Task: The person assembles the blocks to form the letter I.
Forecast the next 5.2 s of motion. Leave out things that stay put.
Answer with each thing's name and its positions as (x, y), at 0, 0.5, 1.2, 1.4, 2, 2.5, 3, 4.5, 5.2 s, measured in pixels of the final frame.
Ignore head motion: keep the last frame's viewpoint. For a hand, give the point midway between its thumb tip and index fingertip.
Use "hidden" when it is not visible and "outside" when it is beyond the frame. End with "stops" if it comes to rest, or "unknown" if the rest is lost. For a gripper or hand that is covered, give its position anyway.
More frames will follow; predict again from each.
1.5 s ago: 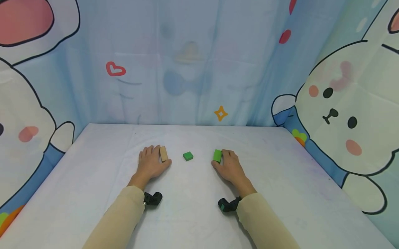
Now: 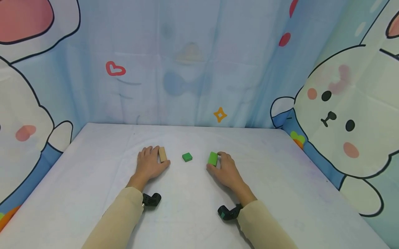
light green rectangular block: (213, 158) (209, 161) (203, 164) (202, 165) (198, 170) (196, 173) (194, 178) (194, 190) (194, 193)
right hand: (225, 157) (221, 160) (215, 163) (213, 164) (210, 167) (207, 171) (205, 176) (205, 187) (205, 191)

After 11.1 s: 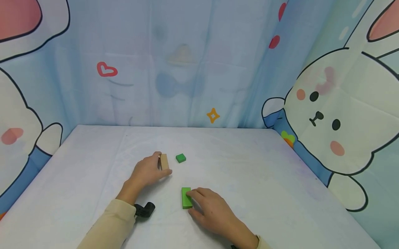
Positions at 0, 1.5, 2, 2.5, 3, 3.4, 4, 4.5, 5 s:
natural wood rectangular block: (164, 162) (178, 170) (181, 173) (181, 174) (182, 175) stops
left hand: (178, 161) (191, 170) (194, 173) stops

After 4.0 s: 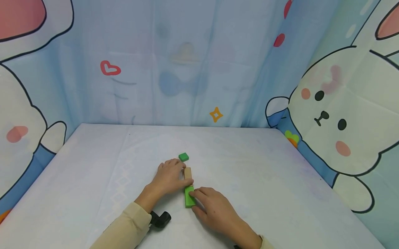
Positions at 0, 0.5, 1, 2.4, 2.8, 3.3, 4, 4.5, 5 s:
left hand: (200, 172) (200, 172) (199, 170) (192, 158) (192, 157) stops
right hand: (202, 198) (202, 198) (202, 198) (200, 183) stops

